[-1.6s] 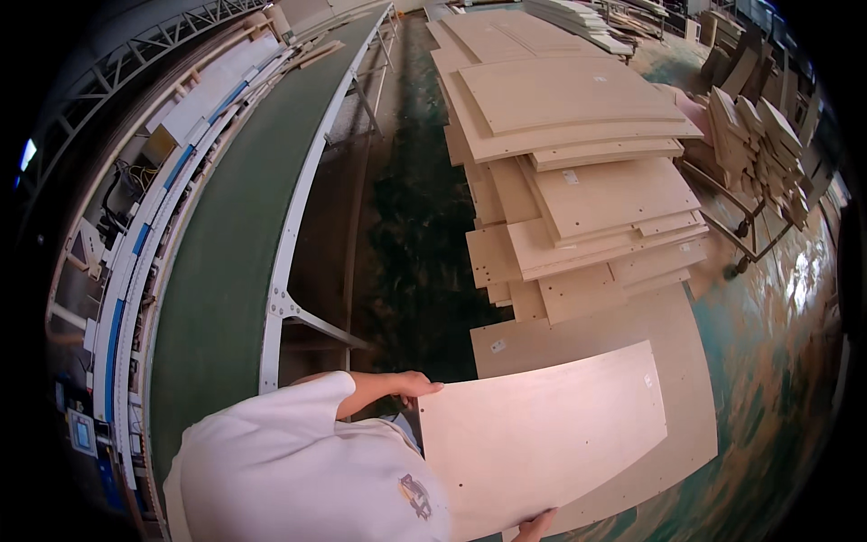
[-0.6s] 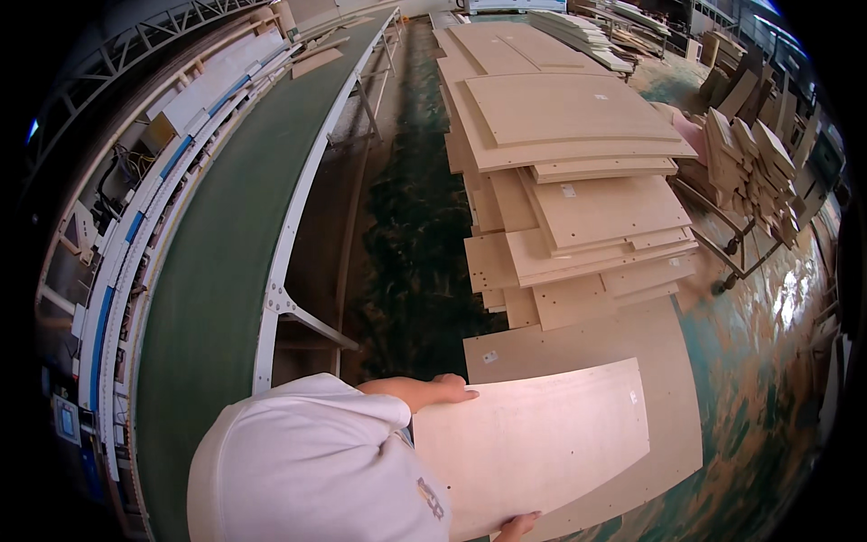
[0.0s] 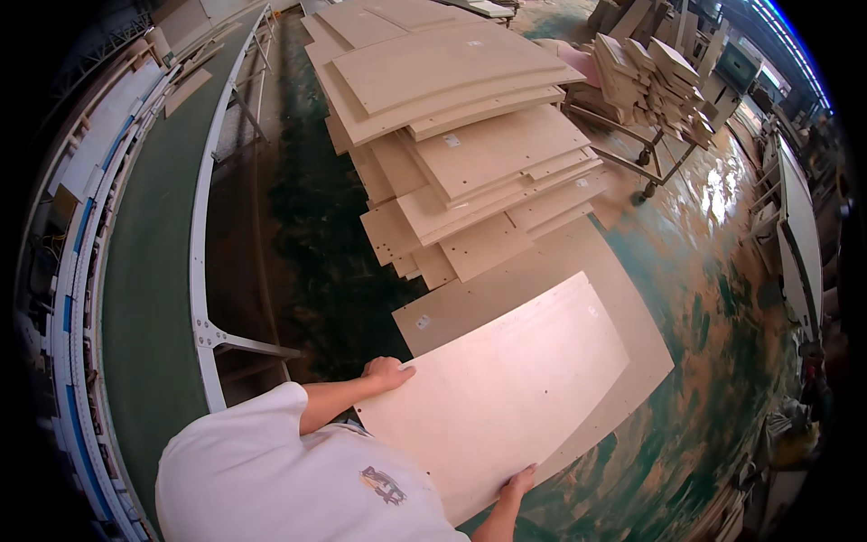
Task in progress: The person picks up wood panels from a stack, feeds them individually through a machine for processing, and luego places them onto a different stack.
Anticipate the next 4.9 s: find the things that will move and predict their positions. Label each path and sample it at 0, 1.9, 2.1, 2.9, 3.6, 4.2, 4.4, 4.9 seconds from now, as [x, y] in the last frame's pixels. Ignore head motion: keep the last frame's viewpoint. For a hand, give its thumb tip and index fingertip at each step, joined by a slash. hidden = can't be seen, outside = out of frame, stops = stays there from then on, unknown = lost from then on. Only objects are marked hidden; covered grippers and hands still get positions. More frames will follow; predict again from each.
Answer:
medium rectangular wood panel: [499, 390] [471, 199] stops
large drilled wood panel: [522, 282] [520, 363] [518, 357] [518, 373] [527, 403] [582, 340] [546, 277] [410, 106]
left hand: [414, 370]/[397, 373] [447, 279]/[432, 278] [444, 265]/[431, 270] [411, 291]/[392, 300] [448, 318]/[434, 326] [401, 250]/[389, 272] [338, 217]/[334, 240] [260, 160]/[270, 172]
right hand: [539, 462]/[523, 463] [580, 461]/[571, 467] [588, 450]/[575, 454] [588, 491]/[573, 497] [609, 487]/[597, 495] [710, 475]/[701, 474] [751, 461]/[743, 453] [781, 237]/[769, 249]

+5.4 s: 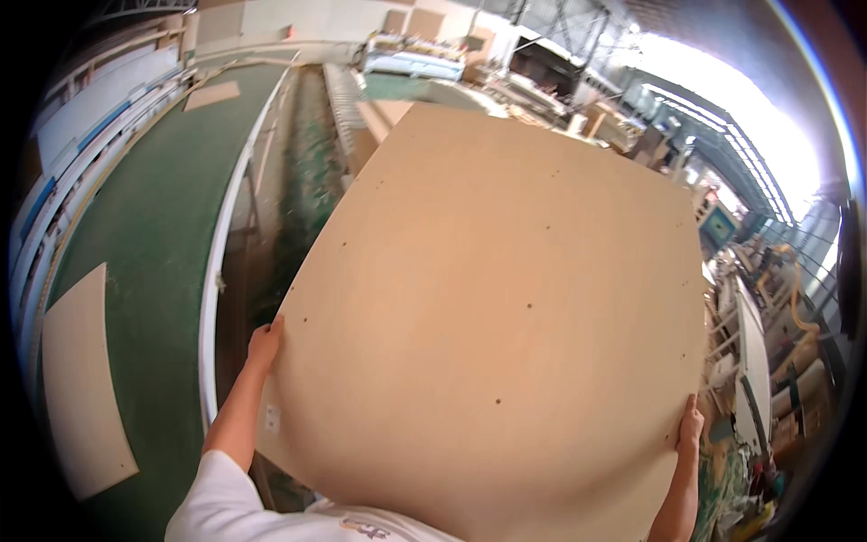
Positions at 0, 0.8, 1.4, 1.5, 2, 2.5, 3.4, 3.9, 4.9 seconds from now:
large drilled wood panel: [494, 312] [400, 203] [410, 150] [412, 149] [422, 141] [427, 149] hidden hidden hidden
left hand: [281, 319]/[281, 332] [254, 217]/[249, 233] [318, 175]/[310, 189] [336, 175]/[327, 187] [363, 160]/[357, 170] [370, 157]/[362, 168] [382, 411]/[387, 403] outside unknown
right hand: [694, 393]/[680, 409] [549, 245]/[551, 266] [467, 212]/[475, 207] [444, 211]/[455, 205] [438, 187]/[448, 186] [400, 197]/[409, 192] outside unknown

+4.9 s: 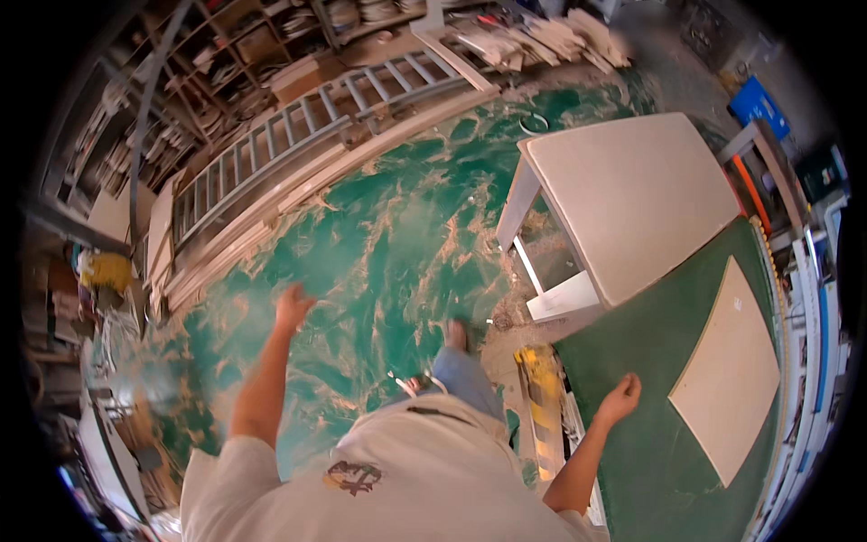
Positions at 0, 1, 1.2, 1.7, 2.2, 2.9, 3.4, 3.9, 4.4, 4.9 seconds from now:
wood panel with brown spot and corner label: [729, 369] [729, 369] [729, 369] [729, 369] [675, 204] [723, 145] [723, 160] [739, 173] [771, 224] [789, 256]
left hand: [322, 300]/[315, 288] [502, 48]/[501, 50] [582, 60]/[581, 64] [676, 103]/[673, 104] [713, 143]/[711, 144] [739, 161]/[737, 166] [743, 168]/[738, 171] [772, 194]/[766, 193] [792, 202]/[784, 199] [800, 207]/[793, 207]
right hand: [632, 385]/[634, 382] [605, 169]/[601, 171] [605, 174]/[596, 173] [611, 136]/[602, 141] [626, 97]/[613, 105] [670, 92]/[660, 89] [709, 120]/[705, 121] [663, 122]/[651, 120] [754, 176]/[741, 184] [791, 297]/[785, 292]

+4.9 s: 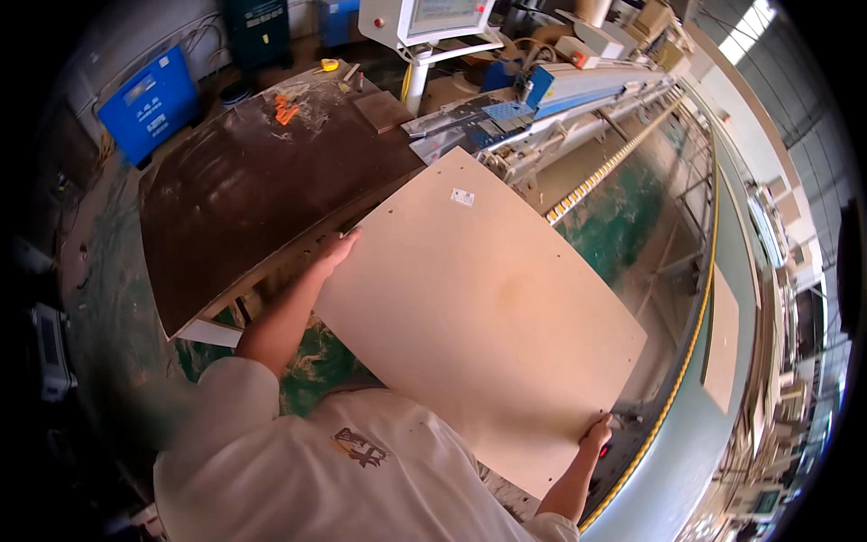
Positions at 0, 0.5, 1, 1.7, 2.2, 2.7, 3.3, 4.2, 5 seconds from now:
wood panel with brown spot and corner label: [481, 312] [500, 265] [498, 252] [514, 238] [545, 224] [552, 206] [664, 186] stops
squarish wood panel with central label: [722, 339] [722, 339] [722, 339] [722, 339] [722, 339] [722, 339] [722, 339] outside outside
left hand: [357, 230]/[343, 237] [386, 224]/[362, 222] [401, 221]/[405, 233] [425, 206]/[434, 211] [455, 186]/[464, 195] [484, 163]/[492, 172] [488, 393]/[491, 382] outside outside
right hand: [609, 412]/[594, 420] [627, 344]/[611, 350] [621, 306]/[611, 311] [632, 289]/[623, 296] [630, 290]/[621, 295] [637, 315]/[626, 318] [487, 513]/[475, 513] outside outside

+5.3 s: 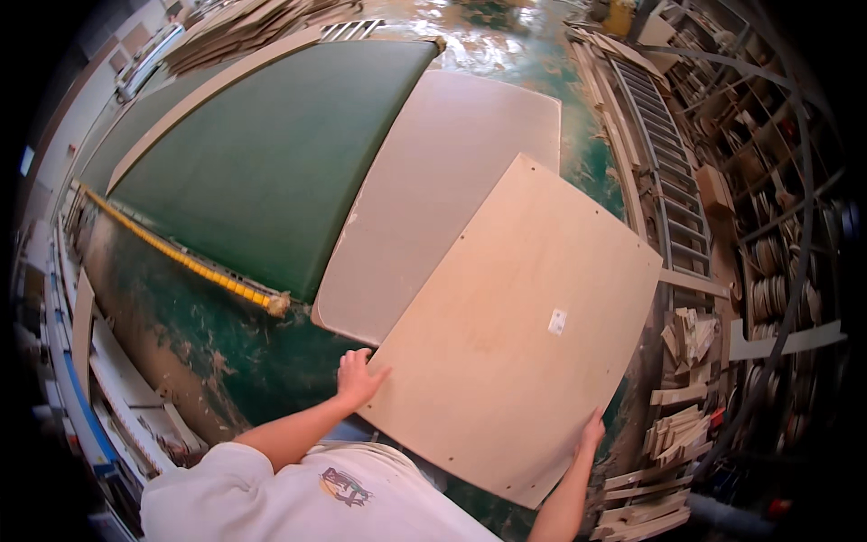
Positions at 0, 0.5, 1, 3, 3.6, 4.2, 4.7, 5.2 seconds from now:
squarish wood panel with central label: [522, 332] [419, 372] [182, 337] [148, 434] [118, 412] [82, 314] stops
long narrow wood panel: [203, 92] [203, 92] [203, 92] [203, 92] [203, 92] [203, 92] [203, 92] [441, 189]
left hand: [391, 369]/[371, 349] [346, 358]/[347, 364] [180, 442]/[193, 441] [180, 464]/[185, 456] [158, 441]/[162, 431] [205, 355]/[207, 354] [229, 309]/[226, 309] [292, 216]/[284, 194]
right hand: [599, 403]/[590, 409] [582, 403]/[578, 401] [265, 274]/[282, 266] [115, 391]/[119, 384] [135, 301]/[138, 302] [276, 285]/[282, 290] [426, 278]/[425, 281] [471, 299]/[470, 301]

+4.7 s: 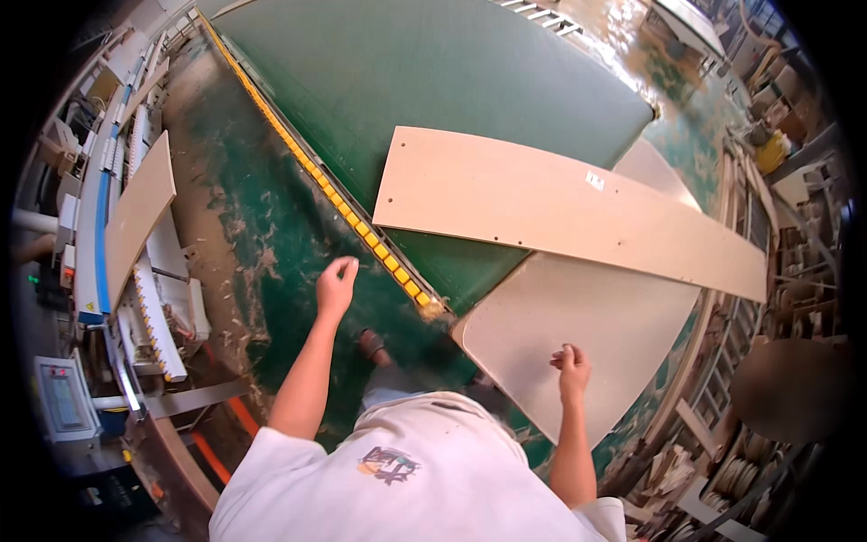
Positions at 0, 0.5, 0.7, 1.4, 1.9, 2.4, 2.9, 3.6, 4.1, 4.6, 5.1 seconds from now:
long narrow wood panel: [576, 206] [589, 251] [593, 269] [610, 360] [595, 364] [601, 323] [480, 187] [277, 287] [259, 292] [231, 282] [228, 296]
left hand: [357, 264]/[350, 258] [475, 207]/[478, 178] [505, 228]/[506, 200] [510, 460]/[515, 438] [608, 353]/[603, 340] [630, 339]/[623, 340] [413, 296]/[438, 286] [213, 341]/[224, 325] [201, 319]/[211, 307] [177, 344]/[191, 344] [153, 390]/[162, 383]
right hand: [568, 346]/[563, 345] [587, 381]/[582, 379] [619, 386]/[617, 386] [683, 354]/[672, 364] [591, 481]/[575, 486] [573, 503]/[557, 507] [652, 421]/[652, 421] [381, 155]/[414, 156] [318, 126]/[332, 124] [186, 238]/[183, 230] [160, 268]/[178, 259]

